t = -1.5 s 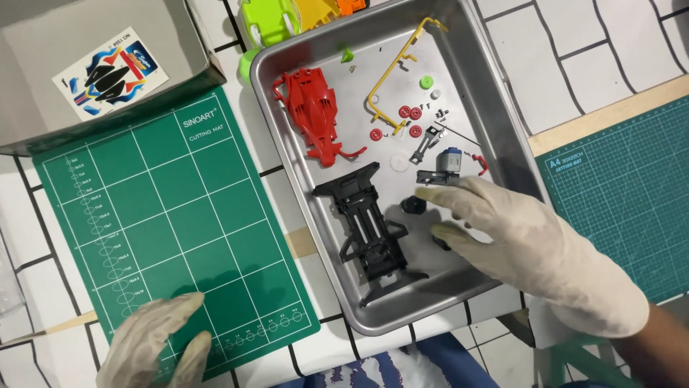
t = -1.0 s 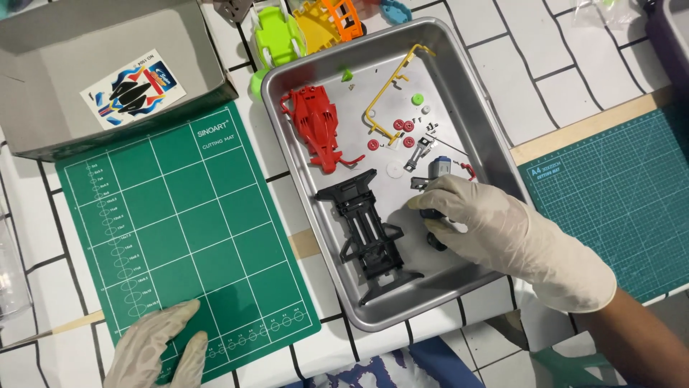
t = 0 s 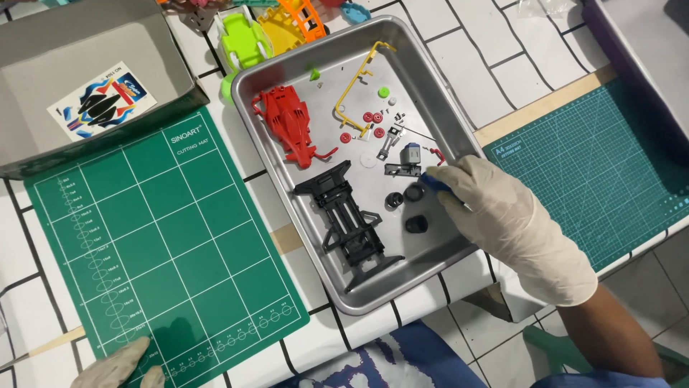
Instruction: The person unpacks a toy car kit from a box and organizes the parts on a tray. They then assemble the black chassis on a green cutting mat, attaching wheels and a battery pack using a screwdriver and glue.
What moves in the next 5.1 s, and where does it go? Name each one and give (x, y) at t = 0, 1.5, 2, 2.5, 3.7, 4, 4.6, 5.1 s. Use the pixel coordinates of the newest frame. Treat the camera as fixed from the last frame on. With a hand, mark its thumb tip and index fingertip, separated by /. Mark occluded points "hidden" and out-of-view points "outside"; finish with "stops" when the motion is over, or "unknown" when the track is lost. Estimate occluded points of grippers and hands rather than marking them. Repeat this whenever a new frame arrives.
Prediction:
grey cardboard box: (91, 84) (75, 105) (40, 96) (48, 105) (75, 76) (63, 91) (30, 110) (34, 121)
sticker sheet: (102, 103) (98, 106) (90, 107) (95, 113) (96, 111) (97, 112) (58, 90) (48, 87)
left hand: (167, 364)/(148, 332) (98, 163)/(48, 141) (58, 168)/(70, 183) (114, 200)/(88, 167) (134, 195)/(116, 163) (118, 202)/(100, 172) (109, 203)/(81, 172) (89, 206)/(85, 183)
right hand: (449, 194)/(432, 169) (463, 253)/(454, 232) unknown

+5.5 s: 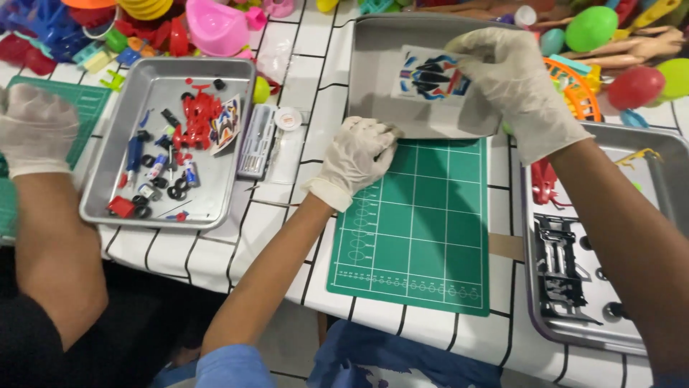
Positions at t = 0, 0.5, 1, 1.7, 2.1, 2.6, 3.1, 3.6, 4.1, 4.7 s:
grey cardboard box: (428, 78) (418, 78) (407, 84) (404, 62) stops
sticker sheet: (433, 75) (422, 105) (411, 108) (411, 87) stops
blue-handled screwdriver: (663, 291) (663, 291) (663, 291) (678, 285) outside stops
black wheel: (592, 244) (592, 244) (592, 244) (592, 244) (592, 244) (592, 244) (595, 243) (595, 266) stops
black wheel: (609, 274) (609, 274) (609, 274) (609, 274) (609, 274) (614, 275) (628, 317) stops
black wheel: (614, 311) (614, 311) (614, 311) (614, 311) (623, 308) (644, 317) (666, 326) stops
left hand: (394, 144)/(399, 137) (398, 144)/(409, 125) (393, 127)/(381, 115) (505, 242)/(527, 200) (502, 228)/(504, 193) (498, 224)/(501, 195) (501, 223)/(502, 194) (498, 224)/(503, 197) stops
right hand: (462, 63)/(453, 43) (595, 114)/(590, 75) outside (667, 303)/(665, 280) (629, 321)/(622, 292) (619, 289)/(615, 262) (603, 254)/(595, 230) (574, 305)/(576, 272) (665, 265)/(672, 233) (653, 268)/(656, 238)

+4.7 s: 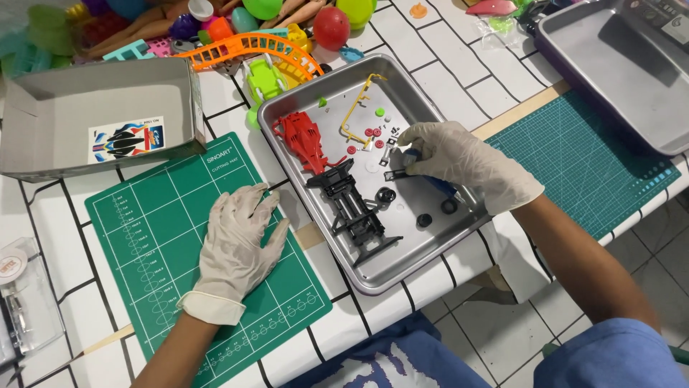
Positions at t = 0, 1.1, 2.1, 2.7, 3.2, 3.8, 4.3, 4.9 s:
black car chassis: (351, 209) (351, 209) (351, 209) (351, 209) (352, 211) (396, 180) (341, 265) (177, 308)
yellow plastic sprue: (356, 102) (356, 102) (334, 97) (340, 101) stops
left hand: (292, 221)/(278, 194) (287, 217)/(275, 194) (288, 217)/(273, 196) (291, 217)/(277, 196) (289, 218)/(277, 198) (297, 226)/(271, 192) (325, 324)/(270, 299) (174, 371)/(131, 356)
right hand: (410, 174)/(401, 147) (291, 158)/(293, 111) (324, 105)/(327, 83) (398, 196)/(381, 179) (399, 246)/(393, 234) (447, 182)/(444, 175) (408, 240)/(400, 227) (461, 246)/(457, 231)

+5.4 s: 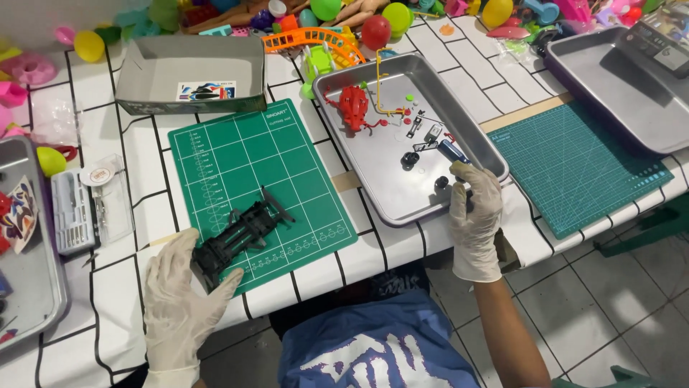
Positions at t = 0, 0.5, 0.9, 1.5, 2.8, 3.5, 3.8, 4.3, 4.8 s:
black car chassis: (240, 238) (231, 231) (231, 228) (232, 221) (253, 199) (257, 180) (236, 179) (228, 183) (193, 141)
black wheel: (440, 183) (440, 183) (440, 183) (444, 178) (424, 168) stops
small brass contact piece: hidden hidden hidden hidden hidden (398, 105) (385, 116) (396, 109) (325, 127)
left hand: (238, 272)/(198, 232) (236, 279)/(190, 232) (239, 276)/(196, 240) (245, 272)/(195, 231) (253, 235)/(205, 199) (250, 165)/(242, 149) (229, 157)/(222, 148) (230, 159)/(225, 151) (290, 156)/(276, 138)
right hand: (460, 180)/(454, 171) (461, 179)/(453, 174) (458, 173)/(452, 172) (446, 182)/(439, 173) (422, 149)/(420, 133) (399, 115)/(394, 105) (395, 117)/(387, 119) (399, 113)/(395, 100) (330, 135)/(326, 115)

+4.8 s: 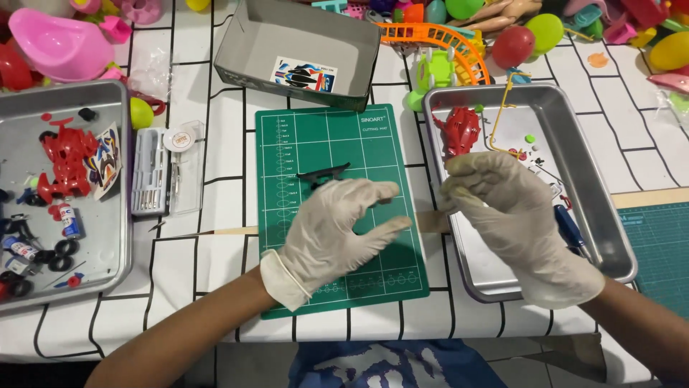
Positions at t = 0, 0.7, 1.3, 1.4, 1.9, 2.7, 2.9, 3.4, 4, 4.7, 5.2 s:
black car chassis: (328, 181) (328, 181) (328, 181) (328, 181) (328, 181) (329, 220) (327, 220) (328, 220) (331, 219) (346, 207) (346, 207)
small brass contact piece: (447, 185) (377, 195) (387, 185) (387, 180) (377, 176) (323, 201) (324, 198) (325, 200) (327, 193) stops
left hand: (404, 219)/(391, 188) (373, 201)/(369, 210) (386, 186)/(387, 174) (389, 187)/(388, 178) (379, 182)/(382, 177) (312, 174)/(305, 167) (312, 174)/(302, 173) (313, 176)/(301, 174) (314, 176)/(301, 175) (305, 165)/(306, 161) (310, 167)/(312, 156)
right hand: (449, 196)/(454, 172) (382, 209)/(374, 178) (378, 193)/(385, 168) (382, 189)/(390, 165) (377, 179)/(384, 166) (327, 197)/(324, 191) (327, 195)/(324, 191) (327, 194)/(320, 191) (329, 192)/(323, 187) (416, 149)/(386, 135) (567, 205)/(549, 191)

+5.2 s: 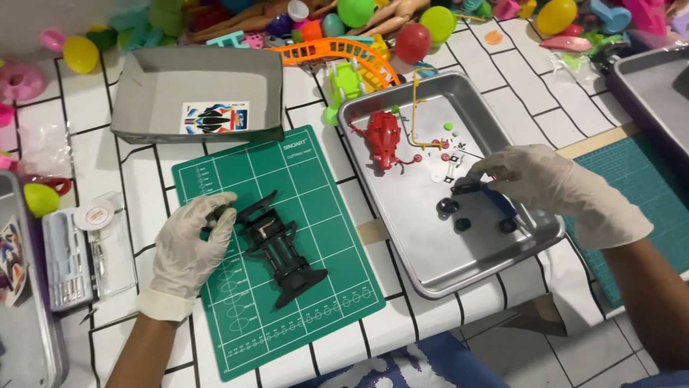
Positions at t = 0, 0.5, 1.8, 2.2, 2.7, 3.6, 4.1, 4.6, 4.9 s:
small bent brass contact piece: hidden hidden (427, 166) (366, 217) (327, 253) (317, 235) (303, 230) (258, 231) (260, 229)
left hand: (236, 212)/(235, 200) (236, 213)/(236, 199) (280, 221)/(279, 201) (370, 219)/(349, 223) (322, 249)/(323, 250) (322, 230)/(305, 221) (297, 236)/(285, 217) (280, 259)/(239, 205) (281, 264)/(244, 209)
right hand: (491, 184)/(474, 173) (483, 160)/(469, 146) (435, 166)/(430, 158) (361, 217)/(358, 203) (329, 248)/(328, 220) (322, 241)/(327, 215) (307, 231)/(305, 211) (274, 227)/(262, 220) (272, 228)/(264, 232)

